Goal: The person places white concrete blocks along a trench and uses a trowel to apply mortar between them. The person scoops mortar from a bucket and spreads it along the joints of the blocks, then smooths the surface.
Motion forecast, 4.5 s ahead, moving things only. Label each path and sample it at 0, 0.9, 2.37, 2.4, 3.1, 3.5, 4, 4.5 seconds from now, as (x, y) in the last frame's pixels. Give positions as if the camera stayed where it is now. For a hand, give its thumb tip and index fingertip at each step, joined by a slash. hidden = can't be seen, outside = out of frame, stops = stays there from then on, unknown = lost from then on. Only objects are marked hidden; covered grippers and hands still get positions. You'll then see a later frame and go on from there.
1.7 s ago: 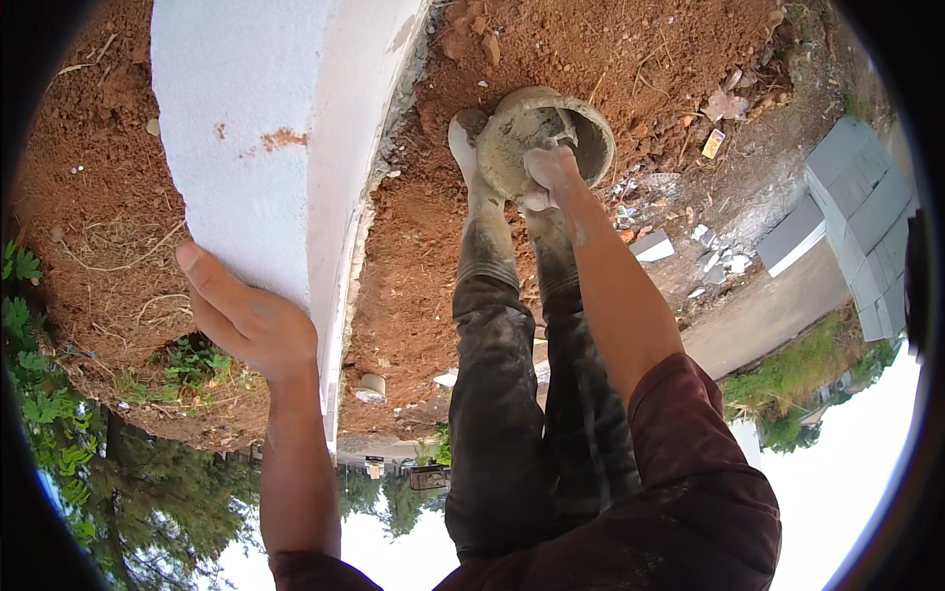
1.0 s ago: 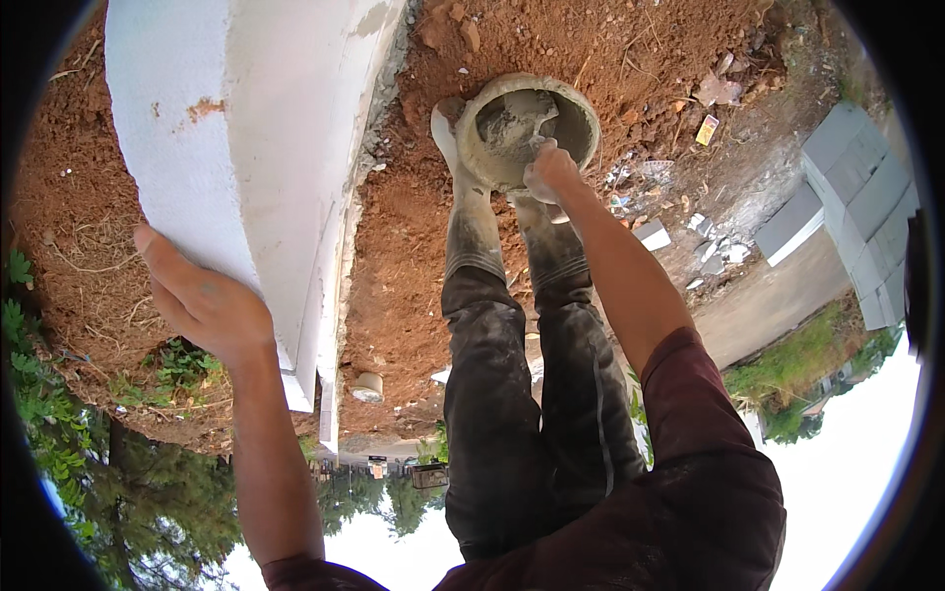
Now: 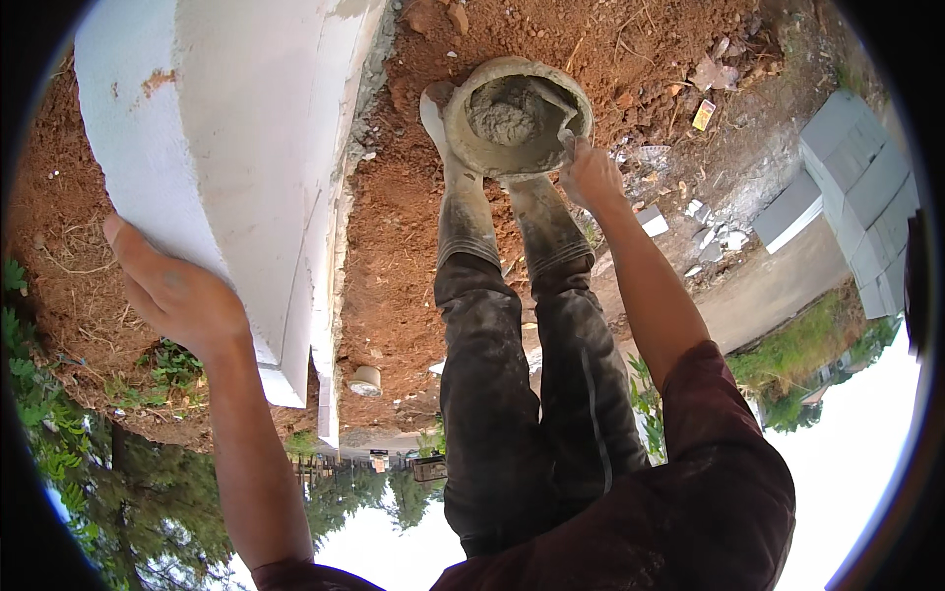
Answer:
mortar-coated bucket: (518, 120) (518, 120) (518, 120) (518, 120) (518, 120) (518, 120) (518, 120) (491, 103)
steel masonry trowel: (563, 114) (528, 155) (607, 166) (638, 151) hidden hidden (676, 157) (615, 244)
left hand: (113, 226)/(137, 207) (205, 228)/(110, 234) (156, 193)/(188, 188) (162, 186)/(188, 186) (196, 168)/(202, 173) (190, 180)/(199, 180) (143, 245)/(107, 248) (424, 76)/(423, 76)
right hand: (572, 157)/(584, 152) (517, 185)/(532, 184) (652, 242)/(660, 238) (669, 242)/(677, 238) unknown

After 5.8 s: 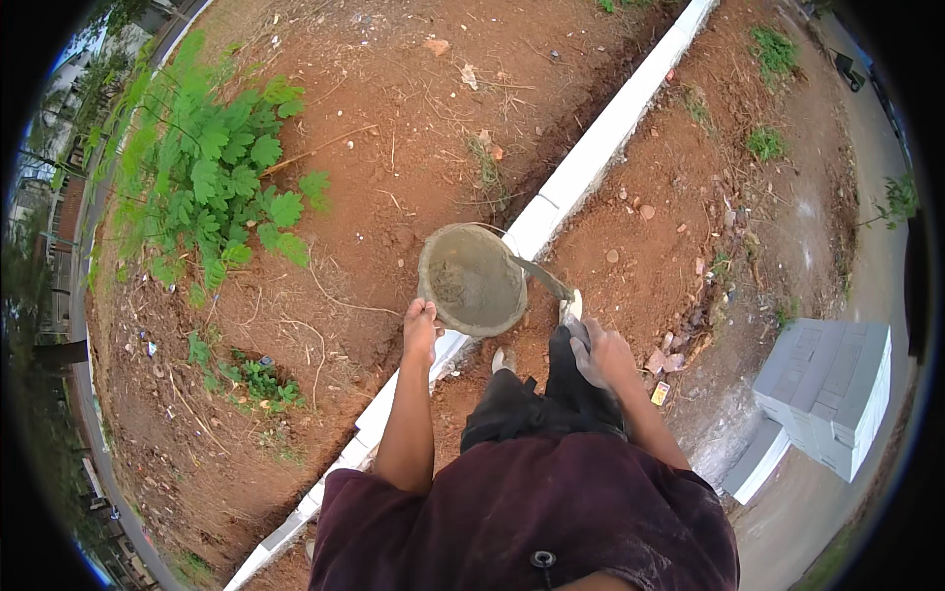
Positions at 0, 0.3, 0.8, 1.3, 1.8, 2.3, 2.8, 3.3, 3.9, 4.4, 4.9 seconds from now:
steel masonry trowel: (558, 288) (518, 273) (486, 282) (481, 275) (476, 274) (483, 262) (478, 276) (503, 280) (500, 299) (476, 300) (484, 284)
left hand: (431, 302)/(436, 305) (439, 319)/(445, 316) (449, 330)/(437, 314) (424, 324)/(415, 307) (421, 316)/(413, 298) (417, 300)/(411, 284) (428, 299)/(420, 288) (422, 295)/(414, 280) (426, 279)/(422, 268) (426, 288)/(420, 276) (434, 283)/(427, 274)
right hand: (578, 341)/(591, 329) (535, 309)/(541, 304) (501, 304)/(504, 299) (530, 285)/(529, 284) (527, 279)/(524, 279) (535, 256)/(535, 257) (531, 303)/(528, 295) (553, 267)/(546, 265) (554, 276)/(540, 274) (513, 299)/(501, 293) (521, 286)/(519, 281)

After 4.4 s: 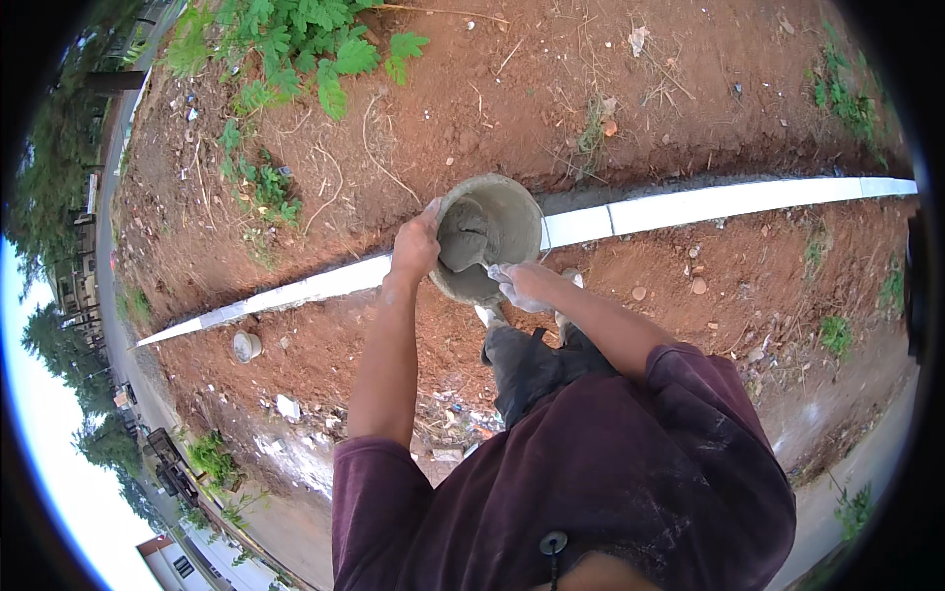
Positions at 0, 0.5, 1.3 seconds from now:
steel masonry trowel: (475, 257) (490, 251) (515, 226)
left hand: (432, 222)/(436, 206) (442, 223)/(444, 208) (476, 245)/(472, 236)
right hand: (504, 283)/(502, 265) (518, 279)/(523, 271) (546, 246)/(540, 238)

